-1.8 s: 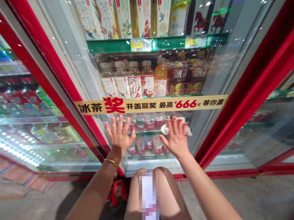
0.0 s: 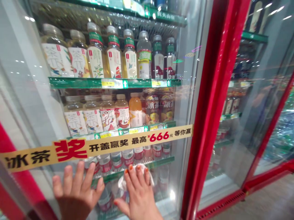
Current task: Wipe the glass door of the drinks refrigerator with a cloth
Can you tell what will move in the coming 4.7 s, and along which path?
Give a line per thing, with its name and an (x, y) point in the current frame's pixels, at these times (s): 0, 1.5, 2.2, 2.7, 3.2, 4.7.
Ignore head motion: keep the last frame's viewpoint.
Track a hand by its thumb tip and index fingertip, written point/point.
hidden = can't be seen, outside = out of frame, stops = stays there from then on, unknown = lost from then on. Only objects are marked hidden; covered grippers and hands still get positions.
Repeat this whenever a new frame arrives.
white cloth: (136, 177) (144, 163) (122, 123) (171, 136) (177, 163) (156, 169)
left hand: (101, 177)/(93, 167) (102, 176)/(92, 166) (84, 191)/(73, 183) (85, 190)/(73, 183) (89, 179)/(80, 172) (106, 169)/(99, 157)
right hand: (128, 186)/(135, 163) (129, 185)/(126, 159) (102, 149)/(100, 124) (152, 145)/(165, 128) (163, 167)/(175, 155) (145, 172)/(156, 157)

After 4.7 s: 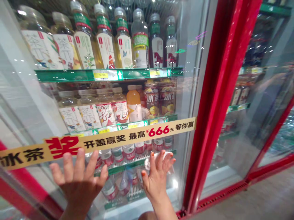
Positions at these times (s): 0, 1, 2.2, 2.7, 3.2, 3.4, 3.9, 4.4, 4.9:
white cloth: (157, 163) (189, 123) (174, 42) (192, 1) outside (126, 84) (128, 143) (143, 153) (138, 161)
left hand: (106, 164)/(96, 153) (134, 151)/(132, 133) (74, 102)/(45, 61) (74, 101)/(28, 54) (75, 101)/(2, 45) (74, 103)/(9, 49) (72, 106)/(17, 58) (71, 107)/(26, 63) (69, 107)/(28, 64)
right hand: (146, 166)/(157, 151) (170, 126)/(183, 110) (155, 35)/outside outside outside (96, 97)/(72, 61) (120, 140)/(107, 120) (136, 150)/(133, 136) (133, 158)/(140, 144)

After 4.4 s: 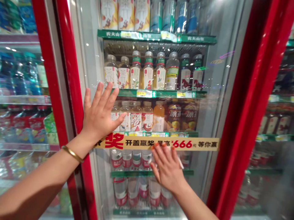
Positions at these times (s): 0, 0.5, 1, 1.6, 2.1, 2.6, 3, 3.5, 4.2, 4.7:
white cloth: (168, 160) (162, 167) (174, 172) (169, 164) (168, 165) (167, 173) (168, 168) (163, 173) (199, 174) (196, 173)
left hand: (125, 114)/(117, 90) (124, 114)/(117, 90) (123, 113)/(118, 90) (144, 159)/(145, 144) (143, 158)/(145, 145) (143, 158)/(145, 145) (144, 158)/(145, 145) (142, 158)/(144, 145) (140, 157)/(144, 146) (132, 174)/(134, 164)
right hand: (160, 157)/(163, 143) (156, 164)/(166, 152) (167, 168)/(180, 158) (159, 161)/(164, 148) (156, 165)/(159, 152) (157, 171)/(157, 159) (159, 165)/(165, 153) (156, 170)/(159, 158) (186, 170)/(204, 164) (186, 169)/(203, 162)

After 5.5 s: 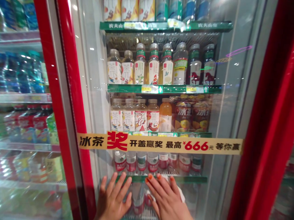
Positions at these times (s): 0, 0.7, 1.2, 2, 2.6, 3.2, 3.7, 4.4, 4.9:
white cloth: (168, 193) (194, 144) (135, 124) (187, 191) (213, 189) (225, 183) (201, 172) (155, 183) outside
left hand: (132, 190)/(132, 180) (129, 190)/(126, 183) (129, 187)/(111, 185) (128, 188)/(120, 179) (126, 188)/(118, 179) (124, 188)/(118, 177) (125, 187)/(119, 178) (151, 189)/(147, 178) outside/(144, 202)
right hand: (160, 186)/(156, 172) (175, 142)/(195, 126) (118, 132)/(115, 110) (173, 187)/(182, 173) (199, 182)/(218, 175) (212, 177)/(240, 175) (189, 168)/(207, 157) (161, 213)/(167, 184) outside/(174, 205)

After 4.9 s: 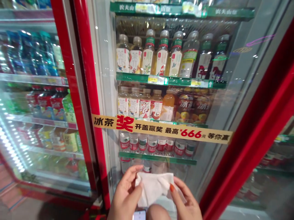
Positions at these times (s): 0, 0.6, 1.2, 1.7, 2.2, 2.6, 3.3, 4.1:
white cloth: (154, 187) (193, 140) (235, 116) (233, 107) (223, 87) (254, 53) (139, 90) (242, 107)
left hand: (144, 182)/(143, 169) (141, 138)/(147, 127) (145, 133)/(146, 119) (140, 130)/(144, 117) (139, 123)/(141, 107) (132, 123)/(130, 105) (134, 126)/(118, 101) (134, 123)/(133, 105)
right hand: (167, 188)/(166, 173) (181, 151)/(202, 136) (223, 130)/(233, 113) (205, 111)/(224, 95) (187, 105)/(208, 83) (216, 63)/(270, 16) (134, 105)/(125, 87) (201, 107)/(232, 90)

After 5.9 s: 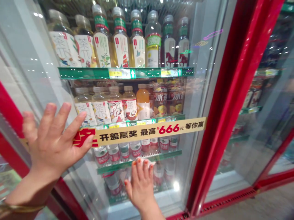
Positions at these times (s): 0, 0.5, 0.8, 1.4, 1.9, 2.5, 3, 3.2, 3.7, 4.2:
white cloth: (144, 166) (157, 168) (176, 183) (178, 164) (176, 144) (147, 164) (136, 157) (164, 120) (121, 125) hidden
right hand: (128, 180)/(136, 163) (153, 171)/(169, 158) (179, 179)/(197, 177) (175, 161)/(191, 154) (163, 151)/(179, 138) (140, 180)/(140, 161) (133, 171)/(127, 157) (143, 142)/(146, 122) (107, 150)/(95, 130) (95, 150)/(76, 133)

